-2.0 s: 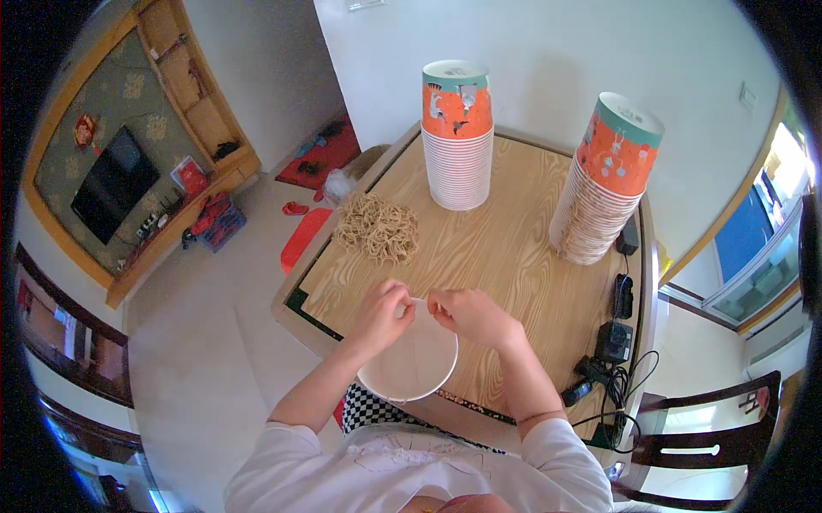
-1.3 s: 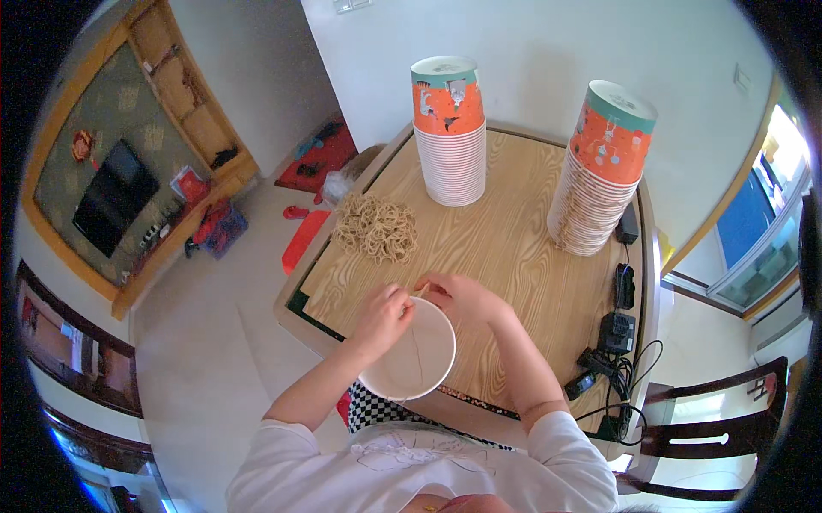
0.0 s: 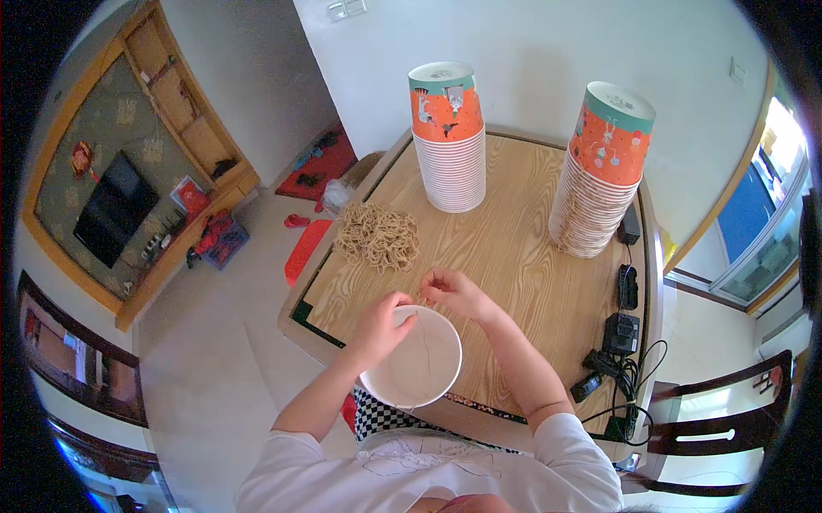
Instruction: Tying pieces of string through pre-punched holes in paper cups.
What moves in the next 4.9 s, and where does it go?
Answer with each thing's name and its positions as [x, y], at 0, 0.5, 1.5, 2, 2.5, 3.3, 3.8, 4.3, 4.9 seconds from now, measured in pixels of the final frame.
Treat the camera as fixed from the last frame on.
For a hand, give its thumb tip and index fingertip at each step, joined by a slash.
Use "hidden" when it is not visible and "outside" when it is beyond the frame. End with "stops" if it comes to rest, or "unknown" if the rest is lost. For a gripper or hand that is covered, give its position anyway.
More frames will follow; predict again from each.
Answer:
orange and teal paper cup: [411, 355] [410, 357] [420, 366] [444, 387] [441, 391] [440, 388] stops
piece of tan string: [423, 305] [418, 306] [398, 317] [415, 339] [404, 346] [406, 339] stops
left hand: [413, 316]/[407, 306] [417, 301]/[412, 296] [411, 317]/[407, 302] [424, 347]/[418, 339] [400, 360]/[405, 341] [396, 342]/[404, 338] [410, 338]/[415, 330] [412, 341]/[414, 335] [399, 321]/[405, 327]
right hand: [424, 292]/[422, 292] [419, 293]/[418, 288] [420, 316]/[420, 310] [423, 328]/[419, 321] [420, 331]/[421, 326] stops

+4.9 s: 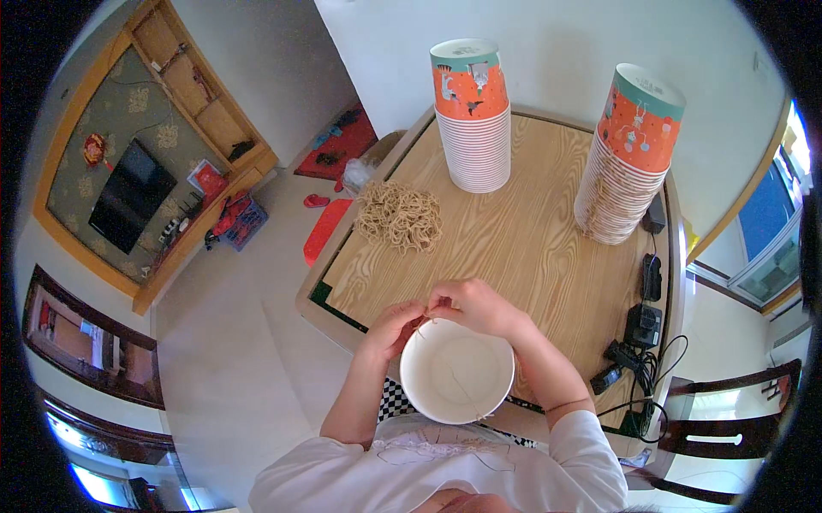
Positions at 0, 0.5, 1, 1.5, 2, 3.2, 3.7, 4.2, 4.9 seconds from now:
piece of tan string: [428, 321] [428, 322] [428, 319] [428, 315] [429, 314] [425, 312] [428, 311] [426, 309] [430, 299]

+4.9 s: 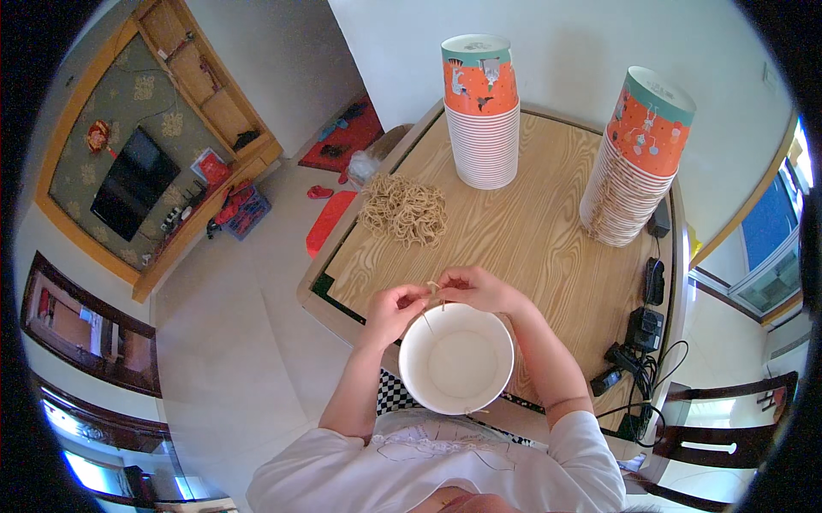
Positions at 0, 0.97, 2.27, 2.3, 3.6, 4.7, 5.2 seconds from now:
orange and teal paper cup: [456, 358] [454, 359] [453, 369] [453, 369] [452, 378] [464, 378] [462, 374]
piece of tan string: [433, 294] [431, 301] [431, 314] [431, 314] [429, 327] stops
left hand: [425, 300]/[425, 293] [425, 293]/[426, 292] [429, 315]/[431, 309] [429, 316]/[431, 310] [428, 315]/[429, 311] [426, 334]/[432, 325] [421, 328]/[424, 326]
right hand: [440, 295]/[439, 292] [437, 290]/[430, 292] [444, 312]/[439, 310] [444, 311]/[439, 308] [448, 325]/[439, 322] [452, 333]/[451, 331] [453, 328]/[451, 323]

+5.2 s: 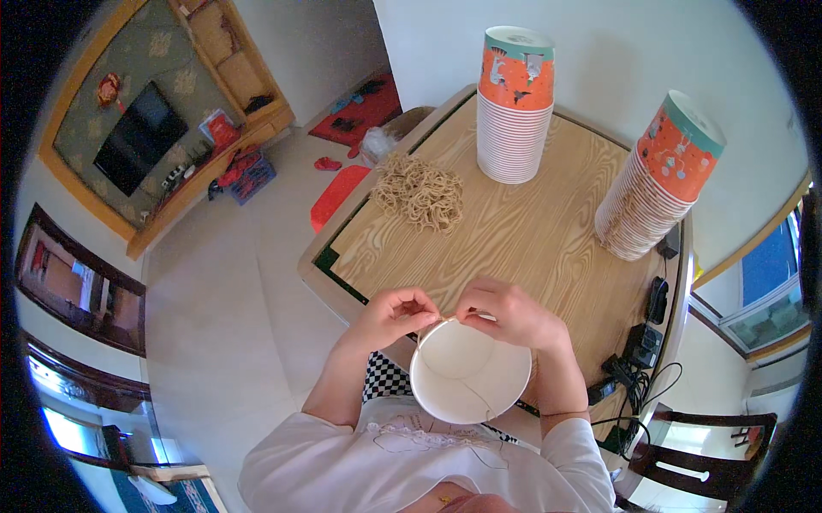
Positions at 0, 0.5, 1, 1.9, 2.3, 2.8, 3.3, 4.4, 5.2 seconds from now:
orange and teal paper cup: [470, 369] [467, 343] [453, 355] [412, 318] [391, 307] [401, 300] [436, 250] [697, 134] [685, 124]
piece of tan string: [446, 319] [454, 289] [449, 304] [438, 323] [449, 283] [472, 264] [467, 264] [672, 175] hidden
left hand: [433, 317]/[436, 316] [437, 333]/[438, 297] [440, 297]/[441, 293] [401, 305]/[403, 283] [389, 299]/[390, 273] [374, 298]/[375, 266] [393, 297]/[387, 262] [651, 133]/[658, 105] [524, 150]/[525, 134]
right hand: [467, 321]/[466, 316] [475, 291]/[474, 286] [461, 304]/[462, 299] [444, 292]/[440, 278] [459, 281]/[456, 262] [481, 289]/[481, 272] [505, 268]/[507, 237] [728, 166]/[740, 143] [545, 41]/[543, 23]

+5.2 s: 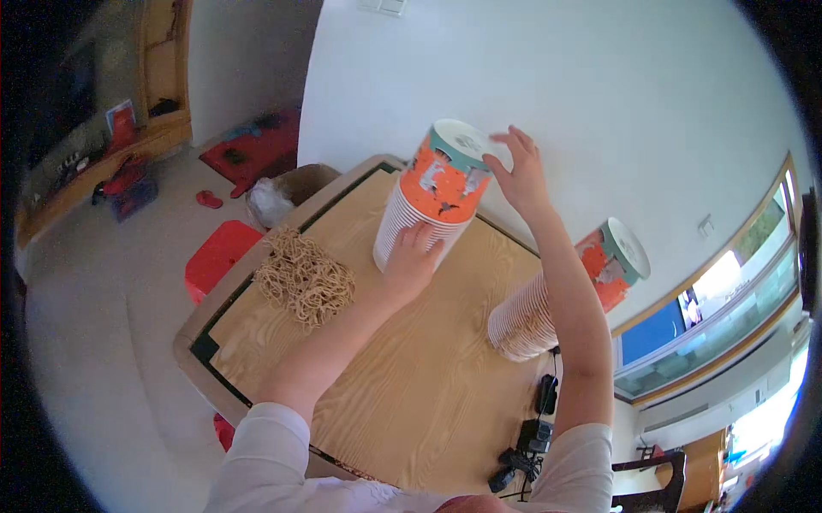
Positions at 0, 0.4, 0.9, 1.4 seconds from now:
orange and teal paper cup: [448, 173] [447, 171] [501, 92] [380, 451]
left hand: [432, 259]/[437, 242] [439, 255]/[442, 242] [422, 276]/[424, 264] [326, 386]/[334, 360]
right hand: [494, 153]/[500, 132] [475, 167]/[481, 159] [575, 104]/[576, 96] [379, 382]/[374, 376]

